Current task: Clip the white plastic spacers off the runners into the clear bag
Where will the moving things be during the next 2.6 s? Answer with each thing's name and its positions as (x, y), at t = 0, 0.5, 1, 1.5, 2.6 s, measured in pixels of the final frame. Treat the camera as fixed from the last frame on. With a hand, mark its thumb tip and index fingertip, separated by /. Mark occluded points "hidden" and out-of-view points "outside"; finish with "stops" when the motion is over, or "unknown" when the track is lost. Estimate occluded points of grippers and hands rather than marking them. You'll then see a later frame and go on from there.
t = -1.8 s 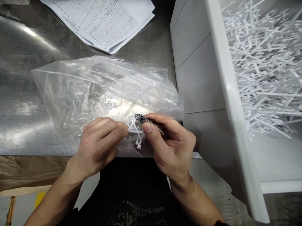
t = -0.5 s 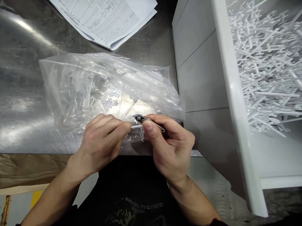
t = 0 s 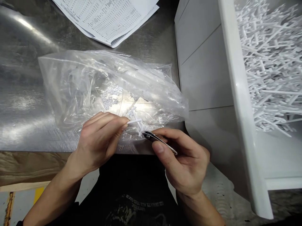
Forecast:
metal nail clipper: (156, 139) (152, 138) (154, 131) (155, 132) (159, 128)
white plastic runner: (137, 122) (136, 122) (136, 121) (137, 124) (120, 139)
left hand: (123, 124)/(128, 128) (122, 124)/(129, 128) (123, 123)/(128, 127) (122, 124)/(128, 129) (111, 138)/(117, 139)
right hand: (148, 140)/(150, 134) (144, 141)/(147, 134) (148, 131)/(149, 127) (148, 133)/(149, 127) (162, 126)/(150, 120)

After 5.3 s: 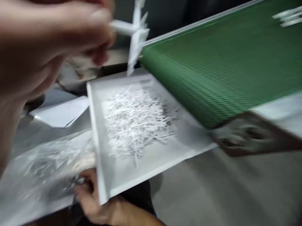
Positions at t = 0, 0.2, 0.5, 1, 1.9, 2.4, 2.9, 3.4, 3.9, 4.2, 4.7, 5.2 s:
metal nail clipper: (79, 181) (90, 170) (76, 172) (80, 167) (79, 169) (81, 166) (76, 173) (76, 173) (77, 169) (80, 171) (80, 175) (80, 171)
white plastic runner: hidden hidden (82, 179) (83, 179) (86, 181) (87, 179) (85, 179) (86, 179) (88, 177) (83, 176) (81, 175) (82, 172)
right hand: (67, 195)/(78, 175) (85, 175)/(84, 170) (75, 174)/(75, 171) (76, 169)/(81, 166) (76, 173)/(76, 168) (78, 168)/(77, 167) (71, 177)/(73, 173) (72, 178)/(71, 174) (75, 172)/(72, 171) (79, 173)/(77, 170) (76, 179)/(76, 175) (79, 174)/(76, 172)

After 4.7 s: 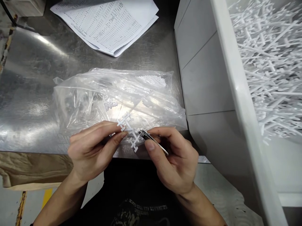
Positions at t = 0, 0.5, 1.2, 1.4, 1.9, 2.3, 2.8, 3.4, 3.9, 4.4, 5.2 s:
metal nail clipper: (151, 139) (152, 133) (147, 143) (148, 141) (152, 134) (157, 132) (156, 128) (156, 128) (151, 135) (152, 131) (156, 137)
white plastic runner: (131, 130) (132, 127) (132, 126) (133, 127) (133, 123) (132, 127) (140, 136) (143, 137) (142, 136) (145, 137) (136, 129)
left hand: (123, 130)/(125, 132) (124, 129)/(127, 129) (125, 128)/(128, 127) (125, 128)/(129, 128) (125, 126)/(128, 125) (124, 129)/(131, 126) (128, 136)/(143, 134) (128, 139)/(143, 141) (129, 137)/(144, 138) (128, 138)/(142, 138) (129, 131)/(134, 129)
right hand: (143, 141)/(146, 137) (146, 135)/(147, 133) (139, 148)/(142, 139) (140, 144)/(141, 138) (147, 135)/(147, 133) (149, 137)/(153, 128) (148, 131)/(152, 127) (151, 129)/(150, 128) (143, 139)/(146, 133) (146, 133)/(147, 131) (149, 138)/(151, 134)

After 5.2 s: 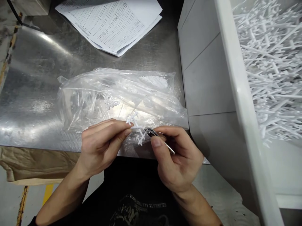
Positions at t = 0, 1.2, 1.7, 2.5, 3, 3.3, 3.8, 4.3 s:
metal nail clipper: (157, 136) (152, 139) (153, 135) (155, 134) (157, 134) (154, 150) (165, 165) (156, 162)
white plastic runner: (137, 128) (135, 121) (137, 122) (53, 190) hidden hidden hidden hidden
left hand: (130, 129)/(135, 128) (129, 126)/(134, 125) (130, 126)/(136, 126) (38, 198)/(54, 180) (54, 163)/(47, 150) (137, 142)/(139, 127) (133, 146)/(137, 119) (227, 131)/(218, 121)
right hand: (150, 137)/(152, 134) (144, 141)/(146, 137) (147, 136)/(146, 135) unknown

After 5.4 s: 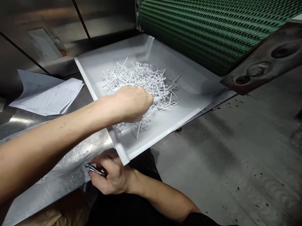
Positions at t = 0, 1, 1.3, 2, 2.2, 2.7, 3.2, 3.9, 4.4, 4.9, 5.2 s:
metal nail clipper: (96, 169) (95, 172) (95, 170) (97, 168) (101, 164) (83, 154) (88, 143) (79, 147) (83, 148) stops
white plastic runner: hidden hidden hidden (123, 94) (89, 100) (60, 175) (39, 168) (79, 160) (79, 160) (81, 160) (83, 158)
left hand: (138, 110)/(138, 112) (113, 112)/(114, 116) unknown
right hand: (88, 175)/(86, 163) (88, 176)/(88, 168) (87, 176)/(88, 167) (90, 174)/(90, 166) (94, 171)/(95, 163) (79, 160)/(82, 153) (84, 147)/(88, 144) (77, 149)/(82, 148) (79, 151)/(83, 149) stops

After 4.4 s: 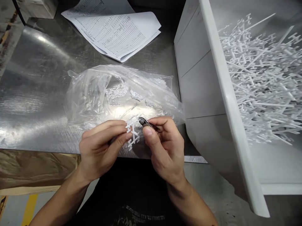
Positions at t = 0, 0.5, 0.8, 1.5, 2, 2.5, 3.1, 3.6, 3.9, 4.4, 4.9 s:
metal nail clipper: (147, 124) (146, 125) (147, 126) (151, 122) (146, 130) (147, 125) (152, 127) (155, 134) (154, 137) (154, 134) (157, 121)
white plastic runner: (133, 133) (135, 134) (138, 134) (139, 131) (138, 135) (140, 133) (139, 133) (135, 131) (135, 130) (136, 129) (139, 116)
left hand: (129, 133)/(133, 132) (131, 136)/(137, 135) (132, 137)/(140, 136) (134, 132)/(137, 136) (128, 132)/(134, 138) (133, 131)/(136, 137) (133, 134)/(136, 136) (131, 130)/(135, 132) (131, 129)/(134, 132) (132, 130)/(133, 132) (131, 119)/(136, 119)
right hand: (142, 126)/(145, 125) (141, 128)/(144, 127) (142, 126)/(144, 128) (146, 119)/(147, 125) (138, 131)/(141, 131) (143, 123)/(145, 127) (148, 131)/(150, 124) (150, 138)/(153, 130) (149, 140)/(151, 134) (149, 136)/(149, 128) (153, 119)/(151, 118)

